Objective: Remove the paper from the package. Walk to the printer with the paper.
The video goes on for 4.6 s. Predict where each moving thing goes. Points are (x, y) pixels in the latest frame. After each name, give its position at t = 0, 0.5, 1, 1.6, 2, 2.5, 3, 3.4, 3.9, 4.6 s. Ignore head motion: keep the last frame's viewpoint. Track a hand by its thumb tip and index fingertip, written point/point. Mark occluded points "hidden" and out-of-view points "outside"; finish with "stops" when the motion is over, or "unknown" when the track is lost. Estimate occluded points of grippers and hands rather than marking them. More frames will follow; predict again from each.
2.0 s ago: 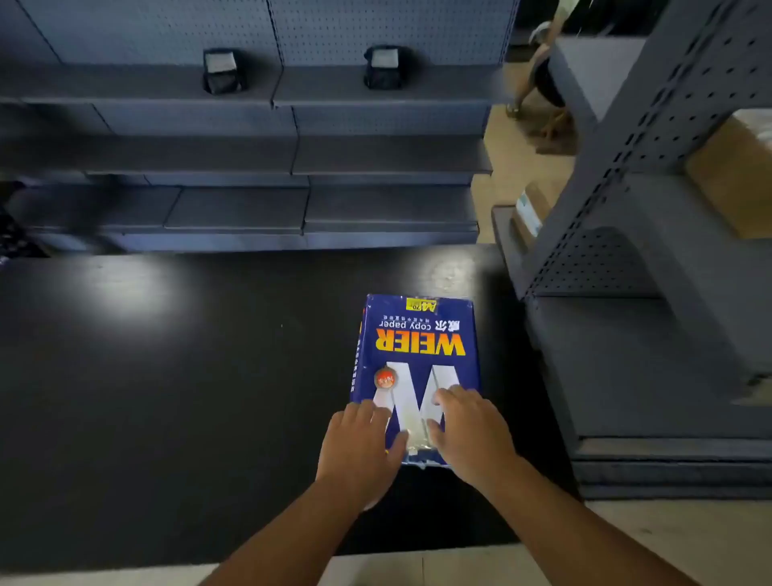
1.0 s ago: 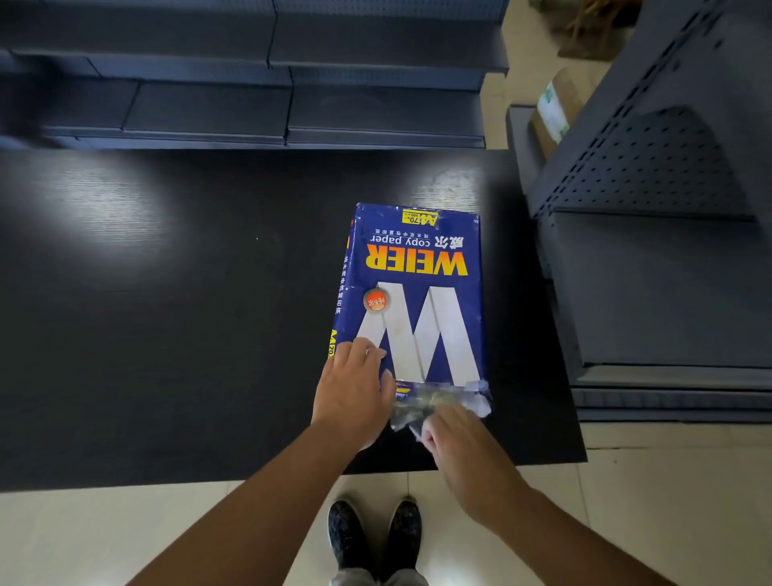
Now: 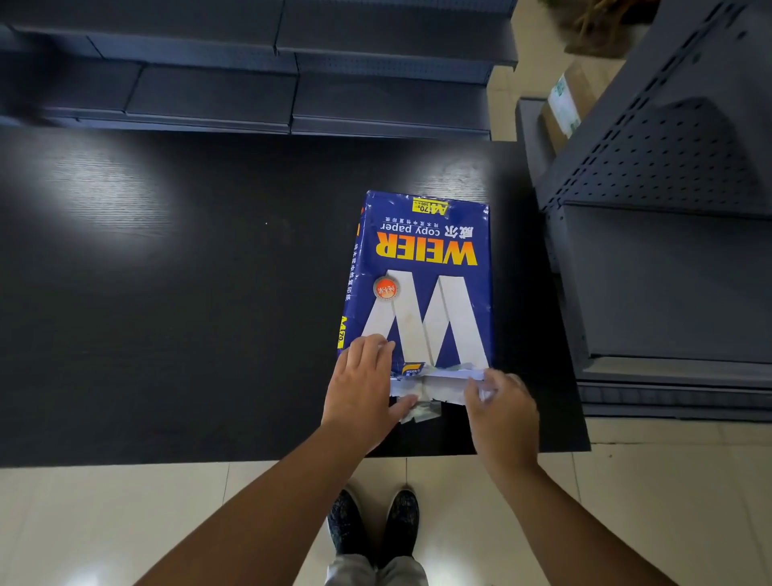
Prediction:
white paper sheets: (440, 388) (438, 387) (435, 459) outside outside outside outside outside outside outside
left hand: (419, 389)/(391, 339) (404, 388)/(379, 354) (371, 464)/(360, 424) outside outside outside unknown
right hand: (475, 379)/(483, 372) (486, 406)/(487, 411) (501, 444)/(516, 419) outside outside outside outside outside outside outside

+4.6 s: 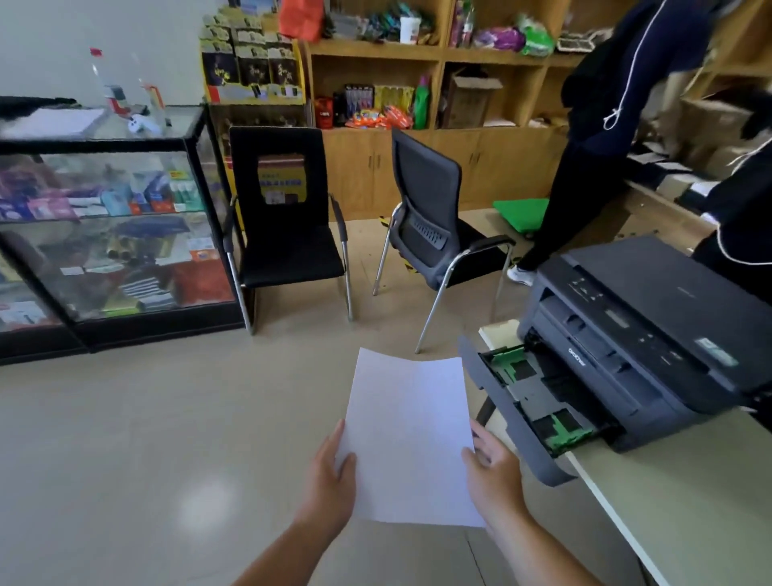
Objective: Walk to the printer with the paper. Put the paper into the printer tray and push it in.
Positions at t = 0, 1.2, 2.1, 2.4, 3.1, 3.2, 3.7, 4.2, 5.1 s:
white paper sheets: (411, 439) (519, 362) (537, 355) (547, 355) (554, 348) (554, 346) (555, 353) stops
left hand: (350, 457)/(356, 418) (479, 359)/(492, 354) (496, 358)/(498, 361) (505, 349)/(504, 354) (508, 345)/(513, 347) (509, 346)/(513, 350) (505, 348)/(517, 350) (505, 352)/(519, 350) (494, 355)/(512, 356)
right hand: (471, 458)/(464, 425) (540, 443)/(546, 429) (554, 433)/(563, 431) (569, 429)/(578, 422) (582, 415)/(596, 415) (585, 407)/(598, 409) (573, 439)/(565, 438) (572, 435)/(561, 434) (575, 438)/(567, 436)

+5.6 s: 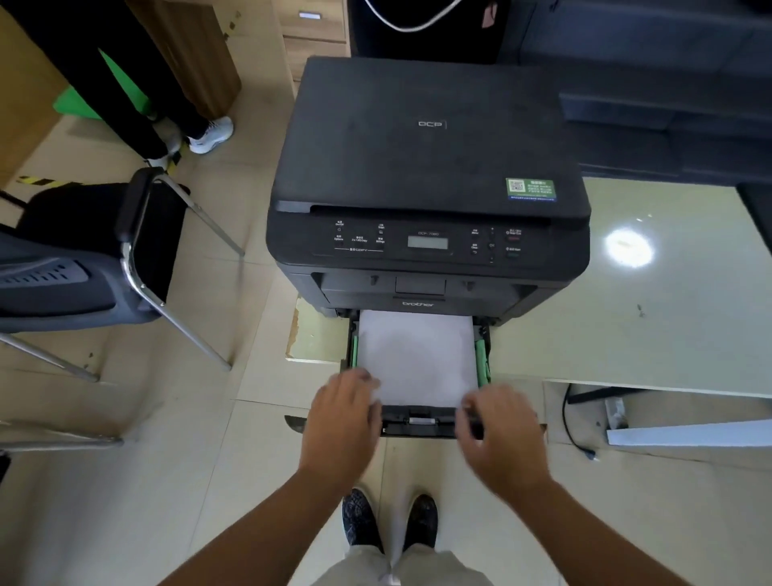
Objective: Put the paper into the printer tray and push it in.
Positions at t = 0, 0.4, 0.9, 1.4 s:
black printer paper tray with green guides: (416, 387) (422, 389) (415, 352) (414, 324)
left hand: (380, 404)/(379, 385) (401, 492)/(396, 470) (390, 415)/(387, 380) (385, 371)/(382, 343)
right hand: (458, 412)/(465, 414) (462, 483)/(467, 483) (445, 417)/(445, 401) (437, 376)/(442, 342)

